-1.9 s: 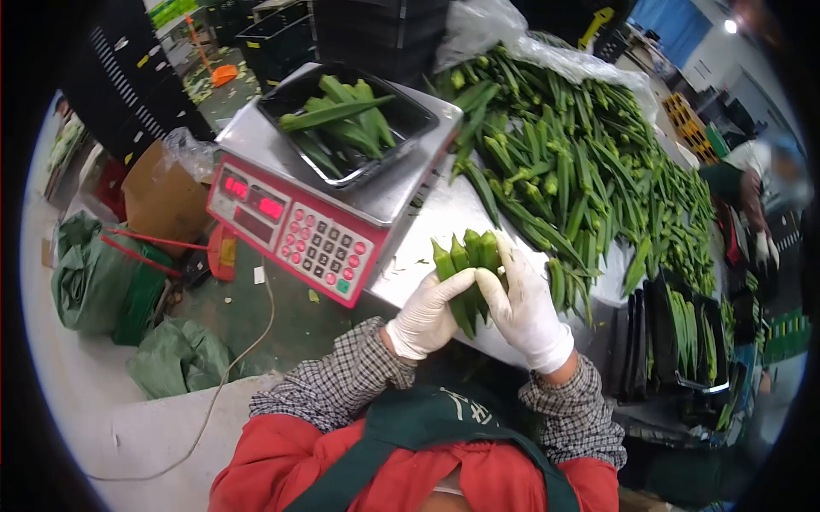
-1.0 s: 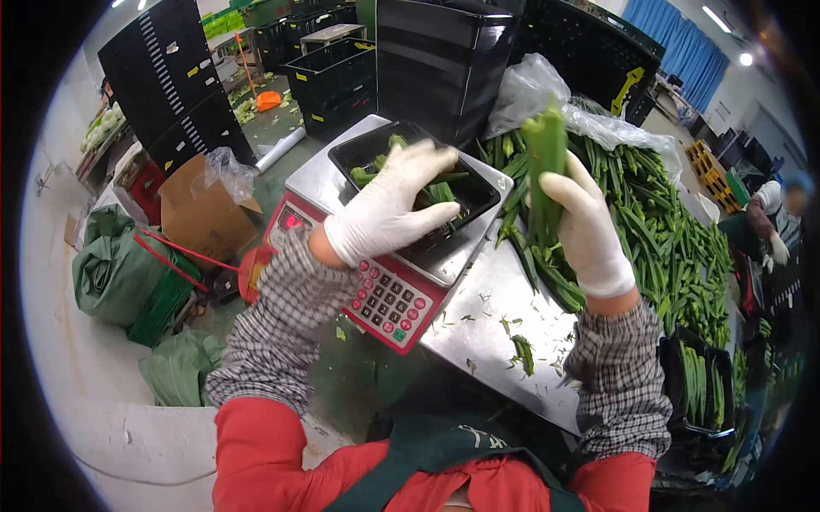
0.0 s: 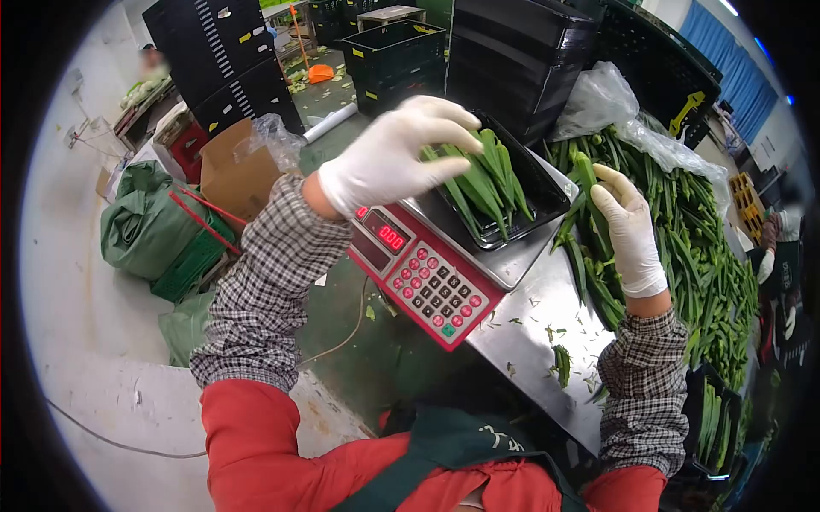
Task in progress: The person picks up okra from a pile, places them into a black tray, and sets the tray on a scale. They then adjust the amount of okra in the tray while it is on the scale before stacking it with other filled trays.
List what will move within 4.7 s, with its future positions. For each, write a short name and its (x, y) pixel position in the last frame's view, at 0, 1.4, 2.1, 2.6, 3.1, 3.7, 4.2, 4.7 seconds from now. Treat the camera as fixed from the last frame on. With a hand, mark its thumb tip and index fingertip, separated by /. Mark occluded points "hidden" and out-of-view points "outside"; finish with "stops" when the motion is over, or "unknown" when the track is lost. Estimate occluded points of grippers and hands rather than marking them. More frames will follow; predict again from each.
bunch of okra pods: (589, 198) (602, 214) (617, 291) (616, 293) (605, 305) hidden hidden hidden
long okra pod: hidden hidden hidden hidden (512, 109) (599, 256) (601, 298) (477, 153)
left hand: (457, 163)/(474, 150) (550, 163)/(556, 154) (461, 188)/(490, 182) (502, 175)/(495, 153) (527, 76)/(511, 75) (570, 191)/(579, 187) (577, 318)/(627, 290) (458, 164)/(499, 117)
right hand: (595, 187)/(592, 168) (628, 200)/(603, 180) (612, 310)/(626, 281) (609, 313)/(625, 286) (599, 323)/(618, 291) (624, 338)/(613, 294) (616, 306)/(597, 290) (584, 125)/(584, 110)

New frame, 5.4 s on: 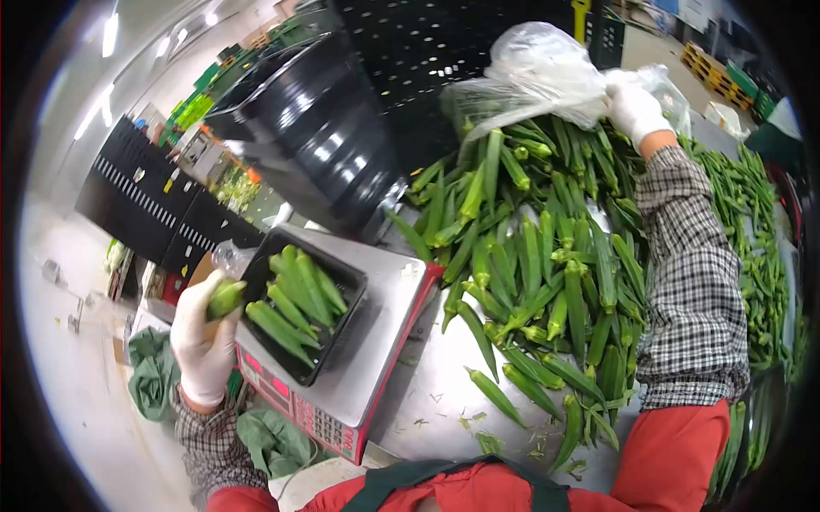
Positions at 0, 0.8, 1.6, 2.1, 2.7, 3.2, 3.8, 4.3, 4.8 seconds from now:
black plastic tray filled with okra: (297, 303) (297, 303) (297, 303) (297, 303) (297, 303) (375, 353) (724, 466) (709, 413) hidden
long okra pod: (225, 298) (199, 289) (265, 310) (276, 310) (276, 310) (370, 353) (728, 460) (715, 409) hidden
stack of filled black trays: (733, 448) (733, 448) (733, 448) (733, 448) (733, 448) (733, 448) (733, 448) (733, 448) (677, 509)
left hand: (233, 311)/(218, 275) (169, 284)/(179, 254) (200, 314)/(201, 284) (183, 293)/(183, 271) (226, 279)/(234, 269) (274, 290)/(295, 277) (731, 377)/(730, 364) (747, 362)/(732, 365) (688, 457)/(668, 461)
right hand: (607, 98)/(611, 97) (314, 244)/(321, 201) (286, 304)/(300, 295) (318, 271)/(332, 262) (337, 392)/(353, 386) (411, 468)/(429, 451) unknown

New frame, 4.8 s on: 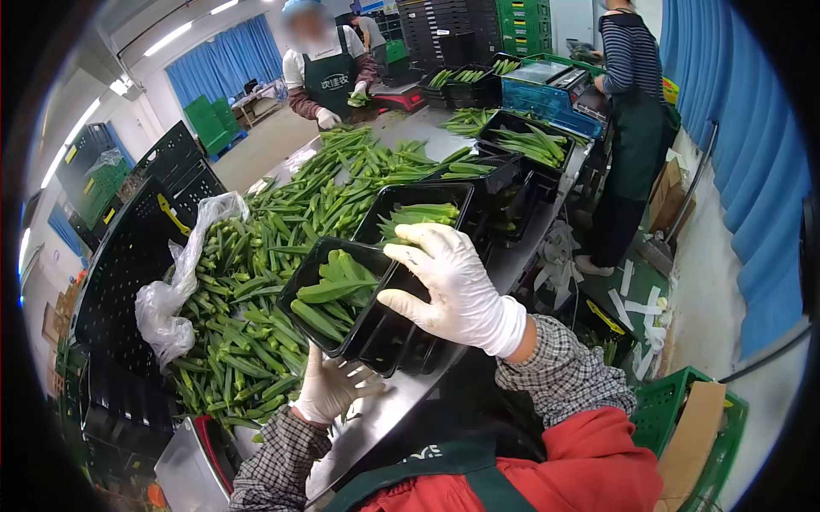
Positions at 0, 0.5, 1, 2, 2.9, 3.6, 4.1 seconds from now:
black plastic tray filled with okra: (340, 294) (353, 280) (380, 256) (446, 185) (435, 189) stops
long okra pod: (333, 291) (350, 274) (374, 250) (435, 183) (423, 189) stops
stack of filled black trays: (391, 339) (401, 332) (424, 310) (467, 233) (462, 228) stops
empty black plastic tray: hidden hidden hidden hidden hidden (95, 392) (74, 388)
left hand: (309, 334)/(363, 340) (331, 318)/(389, 324) (353, 286)/(407, 299) (429, 211)/(446, 235) (256, 297)/(242, 286) (97, 376)/(84, 374) (88, 394)/(77, 393)
right hand: (386, 297)/(396, 250) (390, 298)/(398, 263) (422, 263)/(431, 237) (476, 175)/(484, 169) (379, 314)/(372, 298) (377, 384)/(370, 367) (376, 381)/(372, 366)

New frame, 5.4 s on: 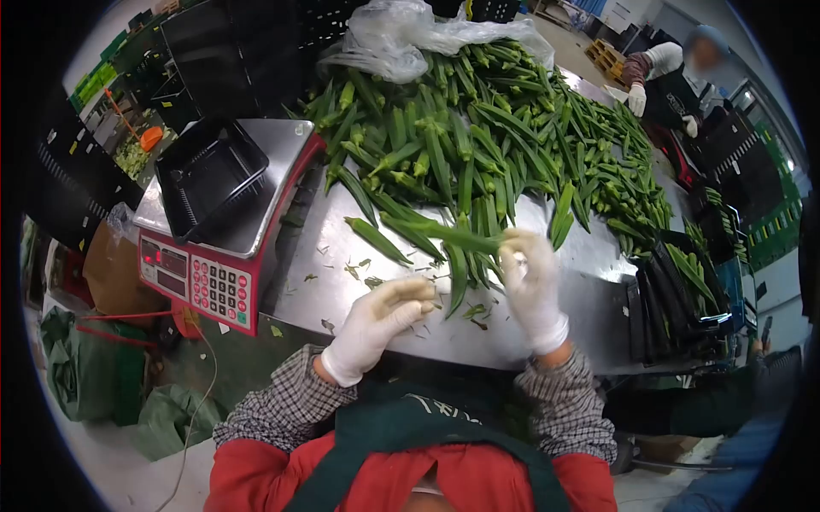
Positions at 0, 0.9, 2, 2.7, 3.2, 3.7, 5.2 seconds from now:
small handful of okra pods: (448, 234) (397, 298) (412, 299) (408, 299) (404, 302) (405, 307) (412, 306)
straight okra pod: hidden hidden (438, 269) (427, 274) (422, 285) (425, 295) (417, 302)
left hand: (414, 301)/(427, 288) (392, 274)/(421, 278) (398, 280)/(427, 269) (390, 276)/(426, 266) (413, 292)/(429, 275) (417, 296)/(432, 275) (415, 291)/(438, 280)
right hand: (496, 259)/(502, 252) (536, 331)/(540, 323) (472, 300)/(479, 294) (459, 309)/(465, 297) (437, 302)/(445, 289) (438, 280)/(434, 284) (512, 276)/(491, 291)

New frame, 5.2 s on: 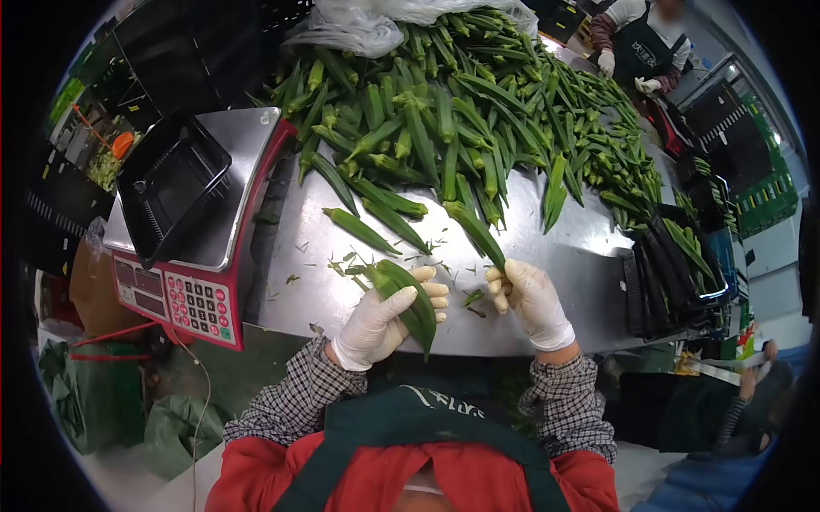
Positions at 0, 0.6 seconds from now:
green okra pod: (477, 234) (476, 208)
left hand: (408, 288)/(430, 271) (390, 286)/(418, 262)
right hand: (510, 261)/(489, 278) (484, 230)/(493, 222)

